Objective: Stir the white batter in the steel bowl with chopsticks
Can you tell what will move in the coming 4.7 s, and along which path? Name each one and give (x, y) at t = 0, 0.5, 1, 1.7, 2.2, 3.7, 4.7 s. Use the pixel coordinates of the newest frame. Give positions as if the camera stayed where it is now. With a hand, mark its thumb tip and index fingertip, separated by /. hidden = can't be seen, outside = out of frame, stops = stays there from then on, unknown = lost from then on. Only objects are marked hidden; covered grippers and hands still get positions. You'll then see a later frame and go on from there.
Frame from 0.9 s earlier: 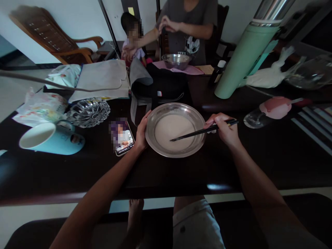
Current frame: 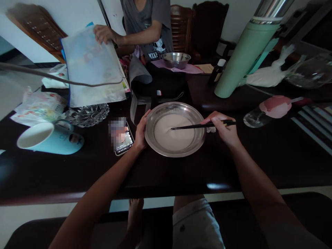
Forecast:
pair of black chopsticks: (203, 126) (208, 125) (208, 129) (211, 126) (206, 129) (209, 125) (203, 127)
right hand: (212, 117)/(205, 124) (217, 114)/(208, 122) (218, 115)/(209, 123) (219, 112)/(210, 121) (217, 114)/(207, 122) (218, 112)/(209, 122) (214, 116)/(206, 124)

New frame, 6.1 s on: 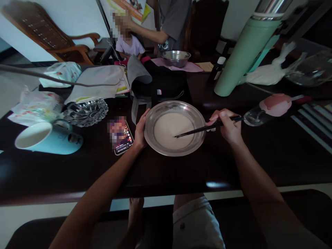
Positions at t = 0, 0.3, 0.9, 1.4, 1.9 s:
pair of black chopsticks: (209, 127) (210, 124) (202, 127) (203, 123) (207, 121)
right hand: (219, 112)/(209, 121) (219, 111)/(208, 119) (214, 115)/(205, 123) (213, 115)/(205, 123) (216, 111)/(208, 121)

